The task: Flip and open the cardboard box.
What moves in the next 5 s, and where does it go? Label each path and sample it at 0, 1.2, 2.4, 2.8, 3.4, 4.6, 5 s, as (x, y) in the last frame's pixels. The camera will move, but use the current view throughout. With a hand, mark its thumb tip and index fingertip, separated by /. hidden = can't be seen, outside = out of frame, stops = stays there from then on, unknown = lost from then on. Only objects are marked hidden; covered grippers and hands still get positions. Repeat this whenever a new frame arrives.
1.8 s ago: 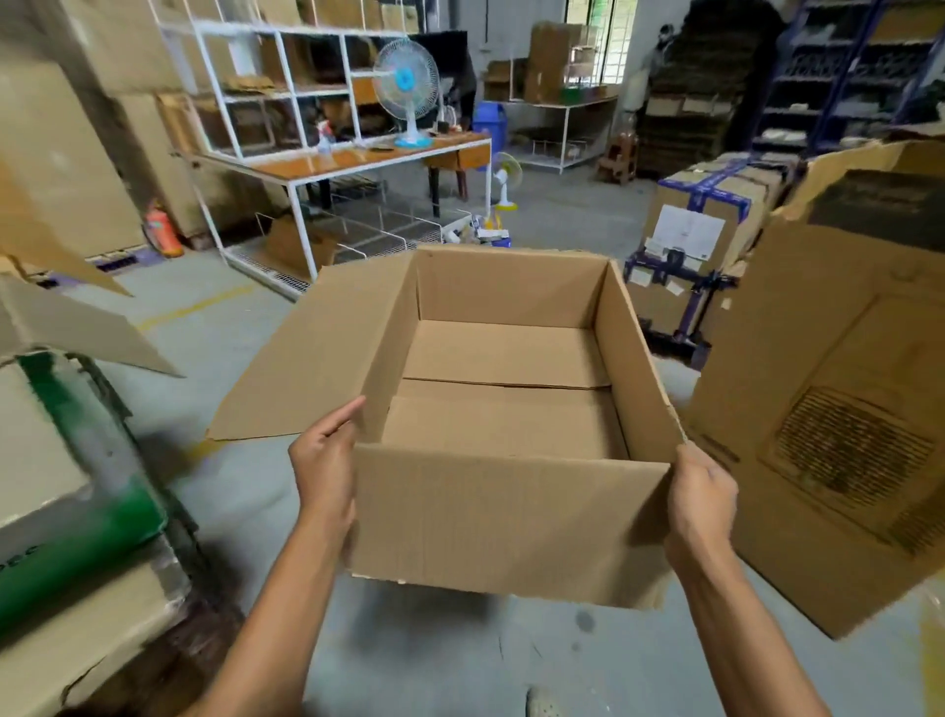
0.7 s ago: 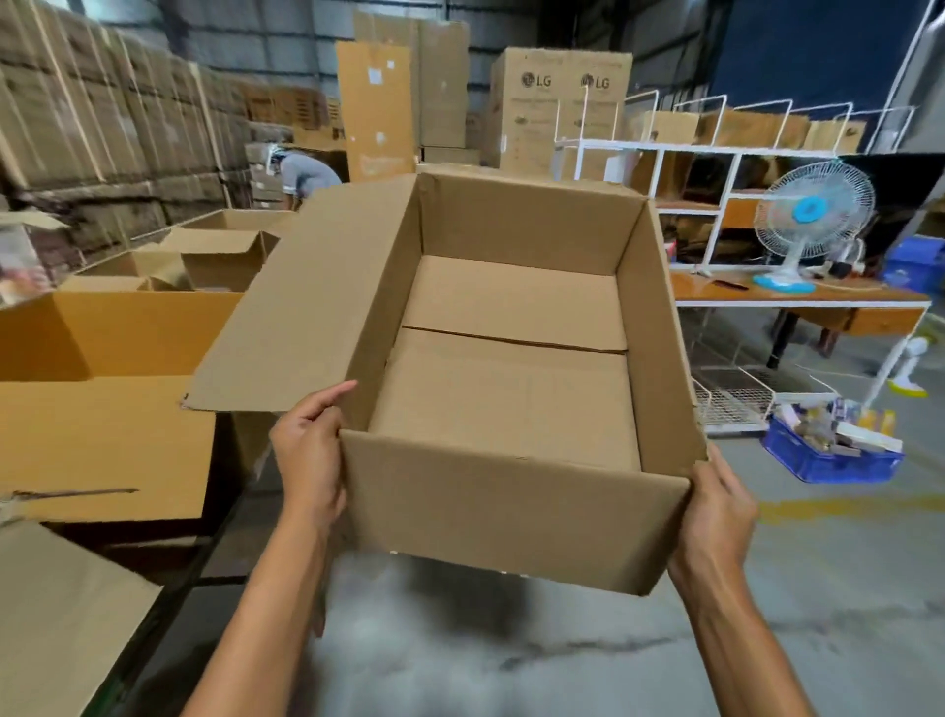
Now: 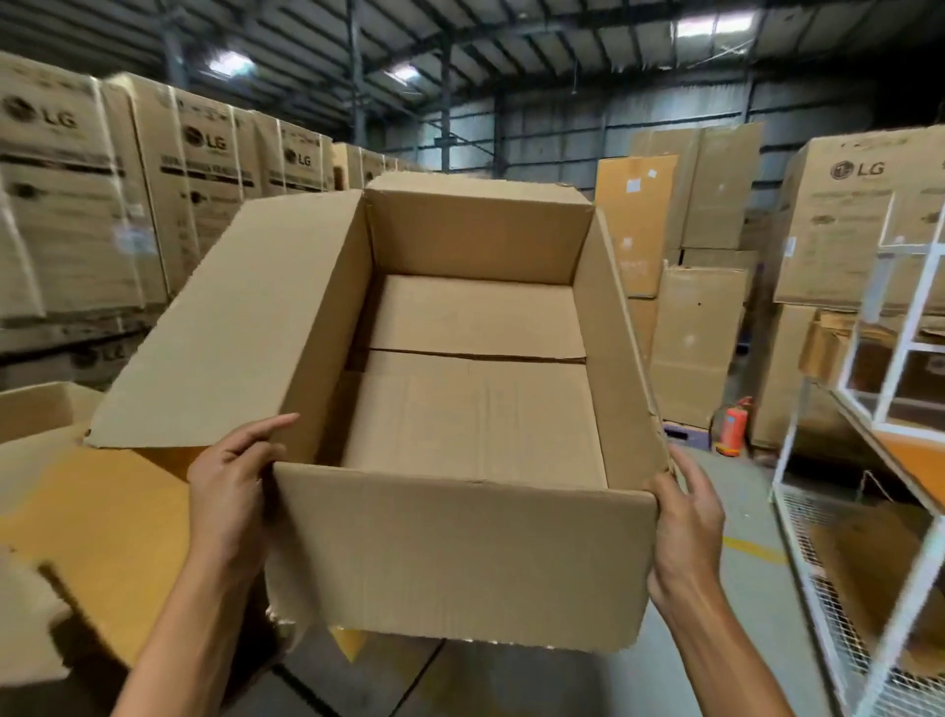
brown cardboard box with wide flaps: (465, 407) (303, 389) (346, 425) (326, 432) (280, 473) (281, 459) (281, 459)
left hand: (277, 447)/(292, 414) (202, 397)/(194, 398) (258, 488)/(250, 503) (278, 475)/(258, 481) (273, 518)/(233, 488) (267, 447)/(232, 419) (338, 381)/(305, 343)
right hand: (645, 475)/(661, 440) (380, 365)/(377, 376) (409, 405)/(405, 403) (356, 428)/(345, 423) (333, 477)/(306, 461) (307, 432)/(285, 400) (373, 373)/(361, 334)

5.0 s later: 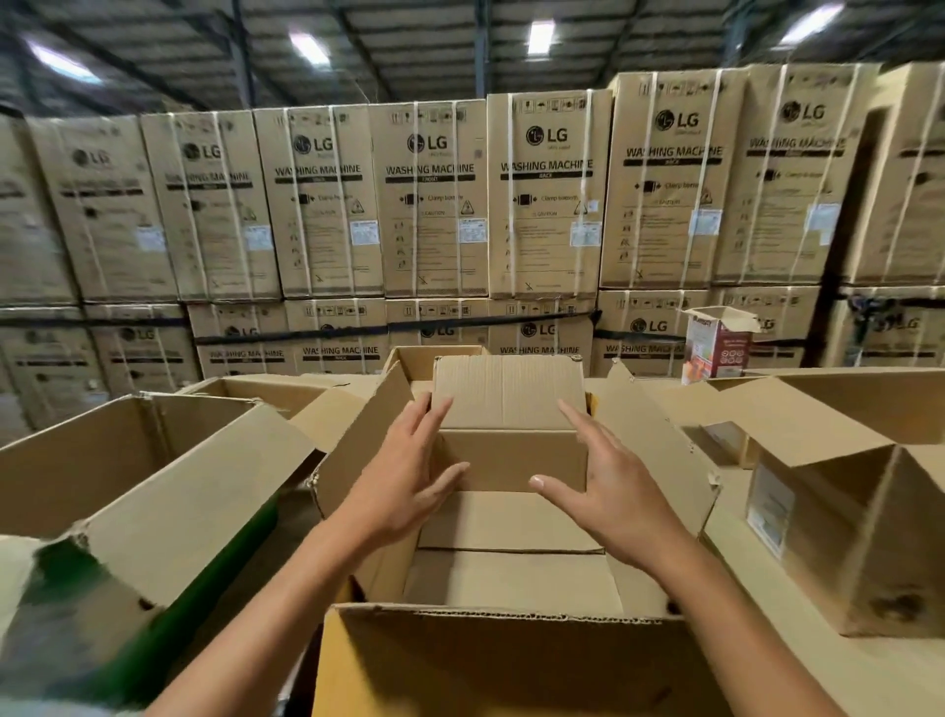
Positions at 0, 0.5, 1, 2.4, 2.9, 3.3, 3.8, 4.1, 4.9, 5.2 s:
left hand: (469, 461)/(452, 387) (310, 644)/(290, 543) outside outside outside outside (104, 378)/(111, 367) (172, 350)/(180, 340) (288, 316)/(301, 308) (324, 311)/(335, 302)
right hand: (531, 475)/(558, 394) (421, 687)/(478, 547) outside outside outside outside/(40, 440) (111, 377)/(139, 369) (170, 354)/(194, 348) (282, 325)/(296, 321) (310, 321)/(323, 319)

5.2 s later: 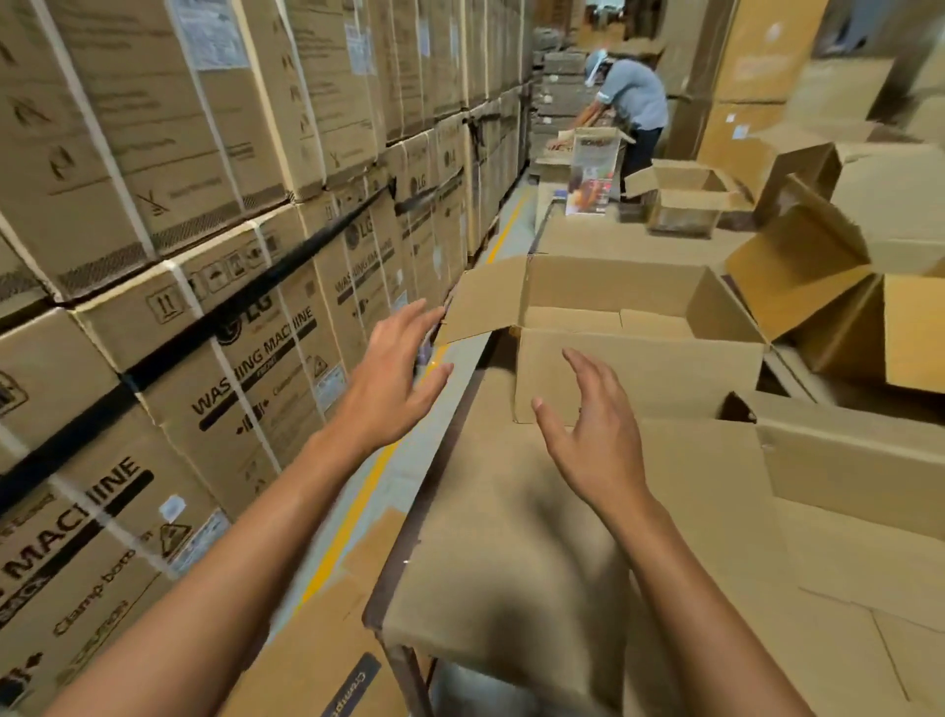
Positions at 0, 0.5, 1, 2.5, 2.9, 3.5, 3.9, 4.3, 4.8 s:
brown cardboard box with torn bottom seam: (628, 325) (628, 325) (628, 325) (577, 315) (563, 312) (584, 244) (621, 222) (613, 331) hidden
left hand: (448, 360)/(438, 310) (414, 271)/(424, 238) (457, 265)/(470, 237) (526, 270)/(540, 271) (508, 270)/(520, 262) (517, 201)/(530, 184) (541, 150)/(558, 122) (541, 187)/(574, 143) (435, 500)/(542, 464)
right hand: (541, 398)/(569, 352) (474, 331)/(509, 300) (499, 306)/(519, 301) (539, 323)/(541, 388) (531, 345)/(527, 372) (542, 256)/(562, 268) (483, 225)/(504, 222) (233, 306)/(181, 312) unknown

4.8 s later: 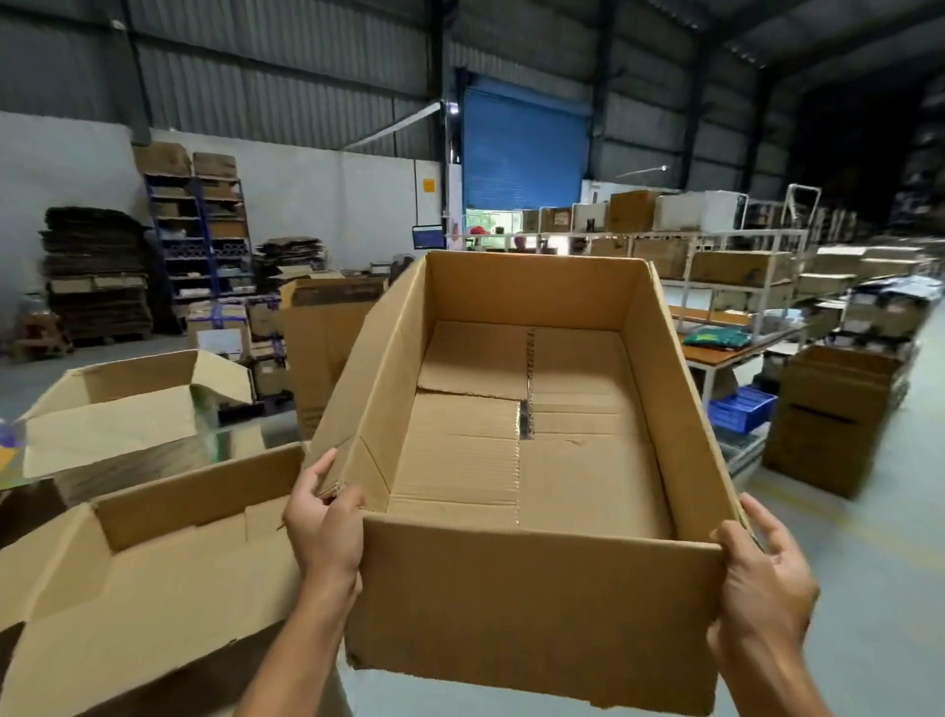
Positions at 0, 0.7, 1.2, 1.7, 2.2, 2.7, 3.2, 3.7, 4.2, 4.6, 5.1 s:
brown cardboard box with torn bottom seam: (532, 466) (554, 497) (512, 441) (462, 398) (383, 384) (321, 362) (261, 347) (160, 338) (39, 313) outside outside
left hand: (361, 477)/(332, 444) (471, 503)/(456, 490) (453, 454)/(442, 446) (417, 415)/(405, 413) (345, 393)/(335, 394) (294, 372)/(282, 374) (243, 355)/(228, 357) (142, 353)/(126, 349) (33, 339)/(14, 331) outside outside
right hand: (720, 515)/(744, 485) (642, 485)/(647, 483) (571, 423)/(572, 422) (501, 374)/(503, 376) (416, 365)/(418, 367) (352, 346)/(351, 347) (287, 338)/(284, 338) (194, 334)/(189, 332) (78, 325)/(68, 317) outside outside

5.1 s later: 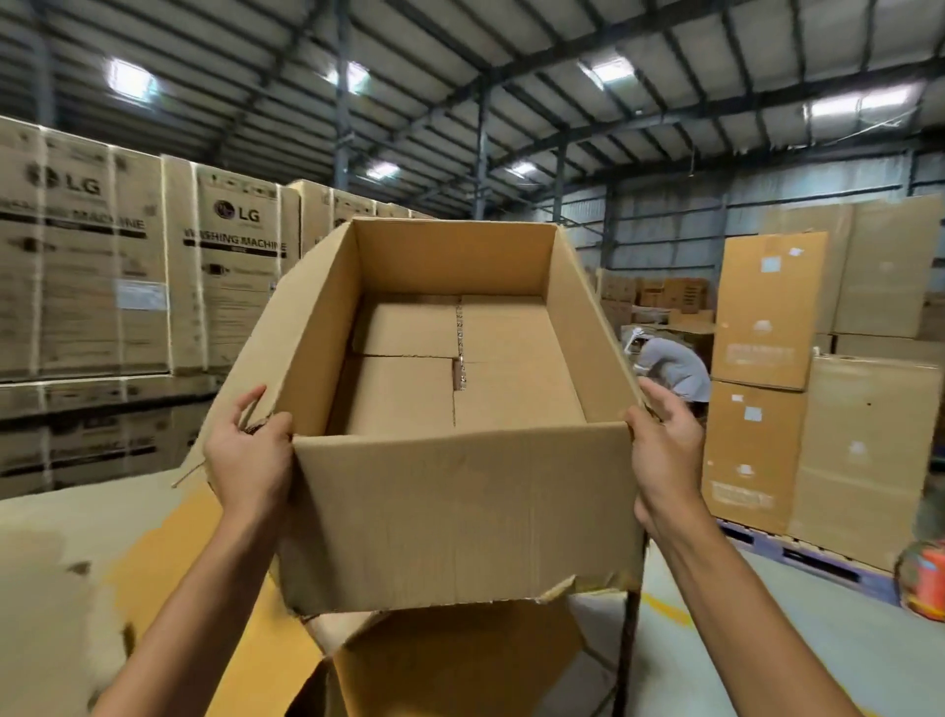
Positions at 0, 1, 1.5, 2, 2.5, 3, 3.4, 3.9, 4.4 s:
brown cardboard box with torn bottom seam: (458, 399) (415, 489) (446, 505) (455, 507) (385, 550) (362, 585) (383, 554) stops
left hand: (280, 421)/(266, 385) (330, 534)/(302, 505) (346, 586)/(346, 602) (385, 522)/(367, 526) (357, 595)/(330, 563) (359, 659)/(332, 595) (346, 555)/(320, 509) (416, 481)/(386, 433) (511, 684)/(434, 662)
right hand: (623, 404)/(635, 375) (477, 497)/(476, 503) (491, 518)/(495, 529) (468, 502)/(463, 495) (410, 547)/(391, 530) (418, 616)/(370, 578) (381, 534)/(360, 487) (451, 492)/(437, 440) (558, 615)/(524, 558)

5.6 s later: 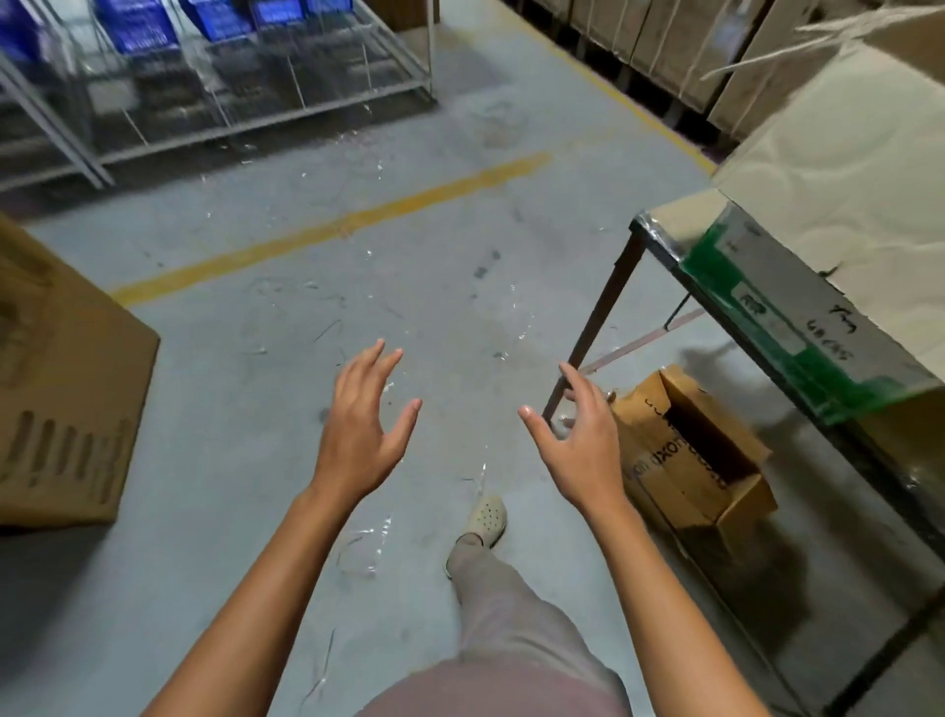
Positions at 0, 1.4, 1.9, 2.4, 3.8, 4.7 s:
shallow brown cardboard box: outside outside outside (942, 145) (874, 92) outside
left hand: (414, 400)/(399, 354) outside outside outside outside outside
right hand: (524, 406)/(559, 362) outside outside (914, 48)/outside outside/(841, 20) outside

